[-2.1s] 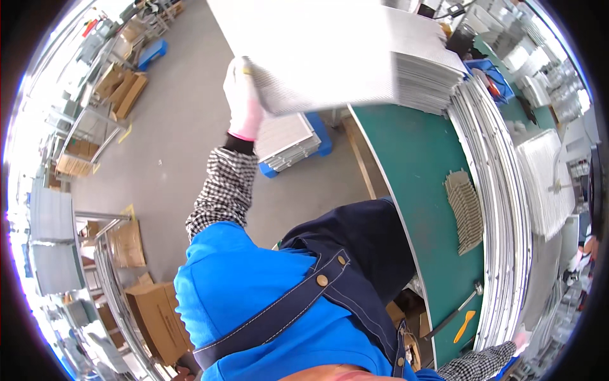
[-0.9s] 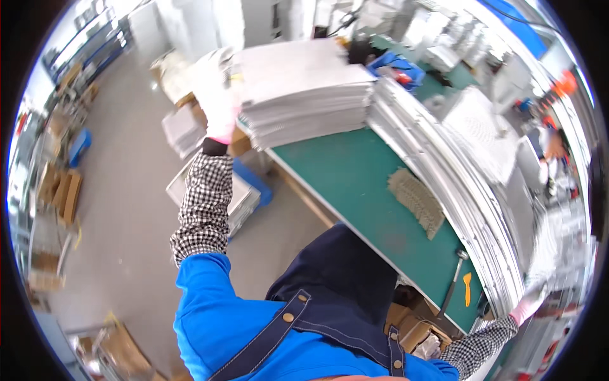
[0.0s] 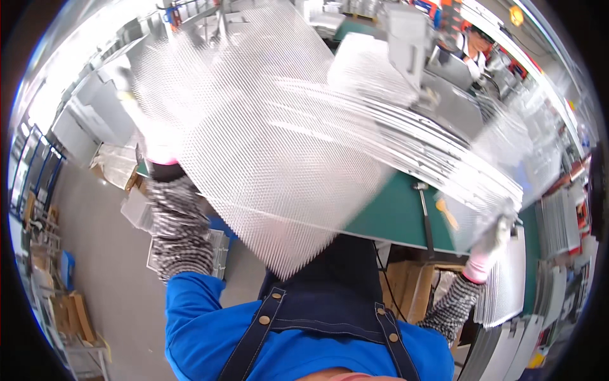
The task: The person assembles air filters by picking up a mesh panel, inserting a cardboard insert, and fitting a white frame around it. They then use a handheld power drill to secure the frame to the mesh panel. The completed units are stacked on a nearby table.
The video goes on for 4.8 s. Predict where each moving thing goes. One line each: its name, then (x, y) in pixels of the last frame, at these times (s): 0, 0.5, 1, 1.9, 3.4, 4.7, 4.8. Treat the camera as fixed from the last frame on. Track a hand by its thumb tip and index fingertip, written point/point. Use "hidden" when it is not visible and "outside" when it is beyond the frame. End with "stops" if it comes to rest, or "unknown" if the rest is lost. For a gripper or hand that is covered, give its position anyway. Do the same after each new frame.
notched metal mesh panel: (271, 143) (348, 216) (347, 221) (343, 219) stops
thin metal mesh sheet: (495, 176) (349, 228) (348, 229) hidden hidden hidden hidden
thin metal mesh sheet: hidden hidden hidden (393, 45) (343, 226) hidden hidden
thin metal mesh sheet: hidden hidden hidden hidden hidden (411, 207) (398, 207)
left hand: (127, 77)/(170, 40) (301, 140)/(336, 143) (306, 148)/(332, 148) (308, 155)/(330, 156) (304, 153)/(332, 157) (295, 153)/(327, 157) (295, 154)/(328, 159)
right hand: (503, 222)/(509, 203) (396, 240)/(391, 226) (392, 240)/(389, 228) (413, 49)/(418, 40) (384, 244)/(384, 232) (446, 227)/(449, 215) (428, 235)/(431, 222)

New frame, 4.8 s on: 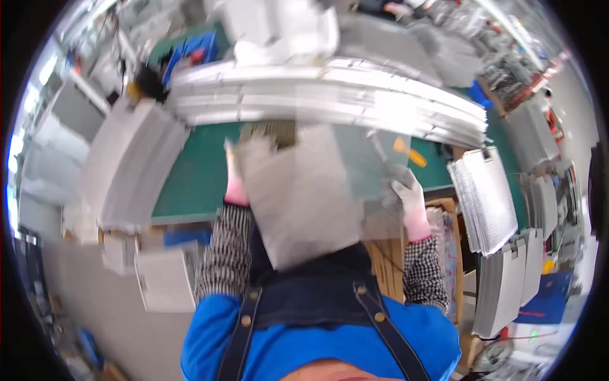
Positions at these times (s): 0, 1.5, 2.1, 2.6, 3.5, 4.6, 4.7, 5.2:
notched metal mesh panel: (300, 195) (285, 197) (296, 197) (302, 199) (276, 178) (306, 242) (306, 230) (311, 215)
thin metal mesh sheet: hidden (488, 187) (440, 153) (312, 204) hidden hidden hidden hidden
left hand: (228, 143)/(263, 136) (215, 151)/(232, 136) (217, 146)/(255, 132) (221, 143)/(257, 131) (174, 134)/(193, 114) (269, 203)/(306, 161) (280, 180)/(295, 151) (258, 178)/(289, 153)
right hand: (393, 182)/(393, 167) (479, 197)/(489, 180) (488, 176)/(493, 165) (350, 174)/(345, 160) (328, 199)/(327, 180) (375, 137)/(374, 128) (393, 123)/(393, 118) (329, 145)/(327, 142)

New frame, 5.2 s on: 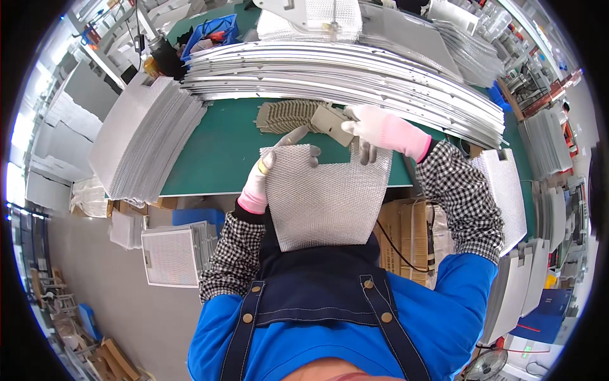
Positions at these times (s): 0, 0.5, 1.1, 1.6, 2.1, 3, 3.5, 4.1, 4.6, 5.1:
tan cardboard insert: (332, 124) (328, 139) (327, 136) (324, 135) (336, 151) (320, 143) (326, 143) (343, 159) (345, 158) (329, 160)
white frame strip: hidden hidden hidden hidden hidden hidden (357, 72) (345, 88) (286, 106) (294, 151)
left hand: (271, 154)/(305, 133) (311, 153)/(305, 123) (315, 156)/(298, 147) (300, 135)/(302, 124) (329, 163)/(334, 148) (280, 136)/(282, 124) (278, 137)/(282, 129) (285, 151)/(293, 148) (295, 154)/(299, 148) (277, 160)/(275, 155)
right hand: (347, 127)/(345, 125) (343, 137)/(339, 133) (345, 134)/(336, 129) (349, 141)/(337, 124) (351, 156)/(350, 146) (386, 86)/(384, 80) (438, 88)/(437, 80) (436, 116)/(436, 113) (408, 136)/(405, 121) (340, 146)/(333, 138)

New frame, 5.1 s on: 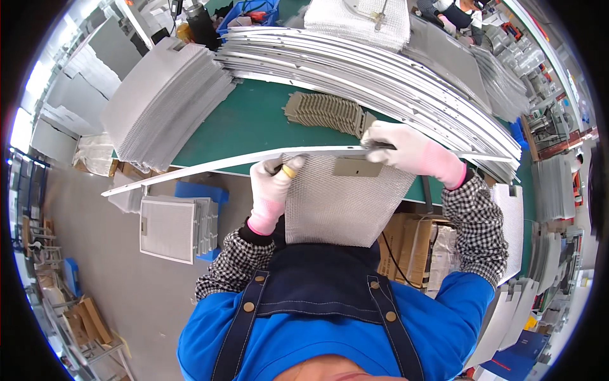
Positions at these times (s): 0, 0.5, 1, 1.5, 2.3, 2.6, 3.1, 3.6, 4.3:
notched metal mesh panel: (341, 198) (346, 203) (346, 205) (336, 207) (314, 195) (330, 191) (329, 189) (335, 186) (350, 178)
tan cardboard insert: (357, 168) (365, 179) (356, 176) (343, 173) (305, 164) (315, 157) (313, 155) (329, 145) (360, 123)
white frame strip: (324, 150) (335, 163) (348, 161) (323, 162) (305, 149) (327, 140) (326, 138) (331, 130) (357, 105)
left hand: (304, 157)/(303, 150) (312, 169)/(300, 157) (304, 168)/(295, 152) (301, 176)/(299, 161) (273, 166)/(267, 159) (284, 155)/(276, 148) (284, 151)/(276, 146) (268, 145)/(266, 145) (294, 112)/(291, 100)
right hand: (371, 157)/(365, 146) (379, 178)/(375, 162) (415, 176)/(418, 171) (404, 171)/(403, 163) (374, 145)/(378, 142) (376, 150)/(378, 147) (373, 177)/(374, 175) (382, 185)/(381, 177) (408, 180)/(403, 172)

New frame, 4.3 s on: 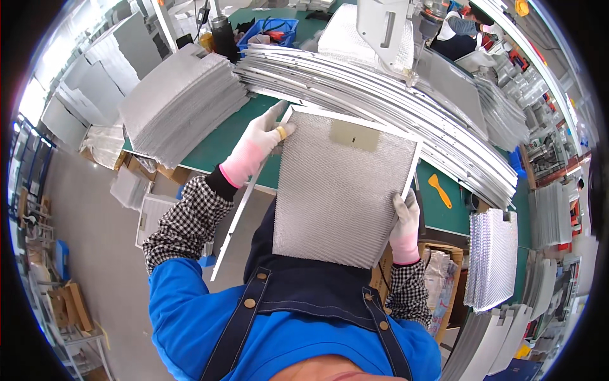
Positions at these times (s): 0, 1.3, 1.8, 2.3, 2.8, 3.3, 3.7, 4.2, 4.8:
notched metal mesh panel: (341, 189) (377, 175) (394, 180) (437, 165) (360, 215) (320, 223) (300, 225) (310, 230) (296, 238)
tan cardboard insert: (354, 136) (421, 131) (448, 147) (509, 132) (320, 185) (263, 220) (238, 227) (243, 222) (231, 233)
white frame strip: (352, 120) (423, 119) (452, 137) (514, 117) (316, 169) (250, 216) (227, 227) (232, 222) (220, 234)
left hand: (294, 121)/(293, 112) (309, 188)/(312, 180) (319, 181)/(318, 165) (337, 174)/(348, 149) (322, 271)/(328, 260) (292, 172)/(292, 165) (285, 184)/(287, 177) (284, 181)/(292, 173) (304, 191)/(299, 181)
right hand: (398, 195)/(394, 188) (429, 199)/(427, 191) (441, 212)/(438, 201) (486, 214)/(483, 198) (403, 184)/(405, 171) (367, 195)/(362, 189) (325, 186)/(320, 177) (340, 189)/(341, 191) (437, 193)/(441, 186)

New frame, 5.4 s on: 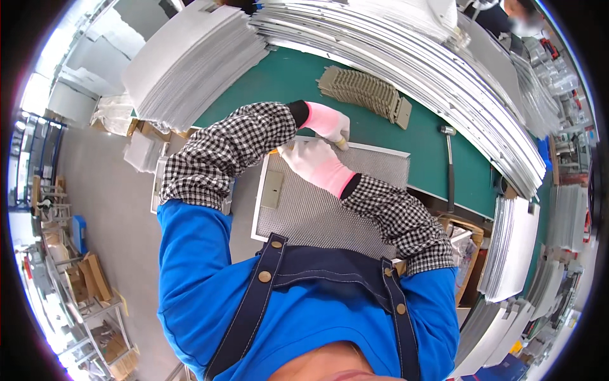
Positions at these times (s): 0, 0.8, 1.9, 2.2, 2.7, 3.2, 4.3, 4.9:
notched metal mesh panel: (328, 202) (340, 196) (339, 195) (346, 201) (337, 214) (343, 144) (362, 172) (365, 173)
tan cardboard insert: (272, 189) (267, 195) hidden hidden hidden hidden (362, 233) (361, 227)
white frame strip: (261, 190) (255, 199) (262, 134) (260, 200) (243, 144) (377, 204) (362, 240) (361, 232)
orange plastic scraper: (275, 150) hidden (484, 179) stops
left hand: (344, 150)/(340, 143) (349, 149)/(344, 141) (390, 167)/(388, 155) (397, 182)/(398, 172) (388, 194)/(426, 162) (310, 60)/(306, 53) (362, 77)/(378, 33) (356, 127)/(355, 110)
right hand: (294, 156)/(282, 142) (446, 145)/(448, 129) (415, 179)/(412, 173) (421, 189)/(419, 180) (409, 199)/(408, 190) (407, 170)/(413, 154) (407, 122)/(404, 117) (415, 138)/(413, 126)

